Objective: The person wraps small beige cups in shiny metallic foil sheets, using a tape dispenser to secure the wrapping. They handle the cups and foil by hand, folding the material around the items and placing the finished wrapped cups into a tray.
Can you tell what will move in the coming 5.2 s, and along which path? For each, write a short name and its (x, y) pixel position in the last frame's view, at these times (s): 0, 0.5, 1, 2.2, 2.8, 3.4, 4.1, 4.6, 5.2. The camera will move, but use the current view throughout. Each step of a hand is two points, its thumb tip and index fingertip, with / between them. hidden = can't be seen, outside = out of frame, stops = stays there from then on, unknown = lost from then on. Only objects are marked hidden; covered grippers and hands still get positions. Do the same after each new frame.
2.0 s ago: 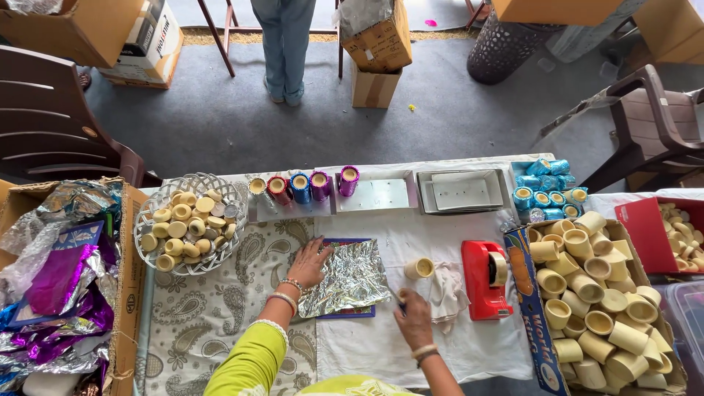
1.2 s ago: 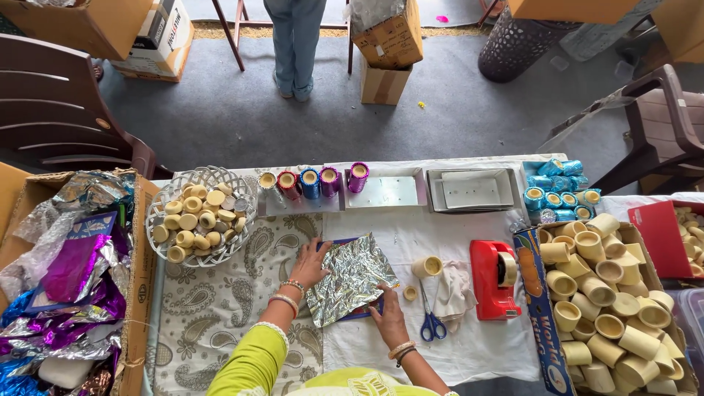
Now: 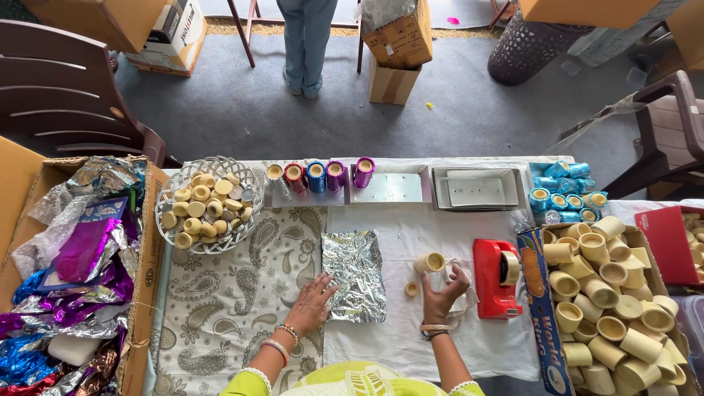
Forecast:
beige cylindrical cup: (429, 263) (411, 262) (354, 281) (360, 275) (360, 275) (360, 275) (360, 275) (360, 275) (359, 281)
left hand: (325, 306)/(338, 285) (329, 310)/(333, 283) (329, 312)/(331, 283) (331, 292)/(330, 288) (350, 308)/(360, 296) (347, 332)/(357, 302) (340, 310)/(345, 300) (343, 311)/(353, 300) (342, 312)/(353, 301)
right hand: (426, 274)/(452, 267) (400, 269)/(418, 254) (361, 294)/(357, 269) (379, 296)/(385, 296) (379, 290)/(390, 282) (379, 314)/(365, 299) (377, 308)/(371, 296) (370, 294)/(370, 284) (369, 290)/(362, 269)

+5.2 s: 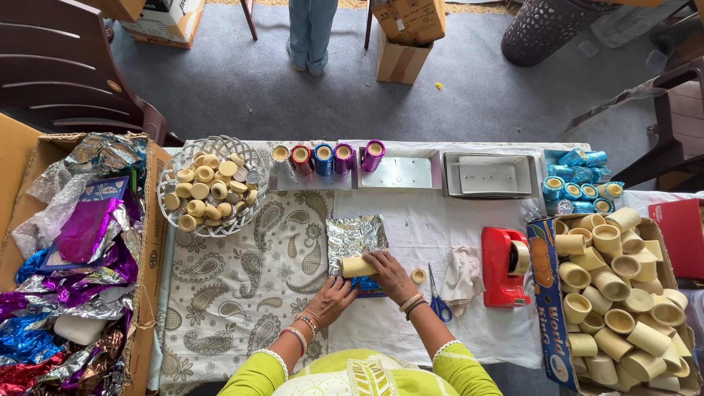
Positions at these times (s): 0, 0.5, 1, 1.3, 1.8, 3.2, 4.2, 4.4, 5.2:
beige cylindrical cup: (361, 266) (361, 265) (360, 265) (360, 266) (360, 266) (361, 253) (365, 252) (367, 252) hidden
left hand: (344, 297)/(355, 286) (343, 295)/(344, 291) (345, 294)/(343, 293) (345, 295)/(345, 291) (346, 297)/(346, 288) (352, 258)/(353, 252) (352, 256)/(348, 249) (353, 256)/(349, 249) (322, 246)/(325, 241)
right hand: (371, 276)/(364, 255) (369, 297)/(371, 281) (370, 296)/(374, 286) (372, 291)/(378, 289) (373, 289)/(375, 285) (370, 261)/(368, 251) (380, 251)/(380, 246) (392, 252)/(389, 245) (368, 264)/(362, 254)

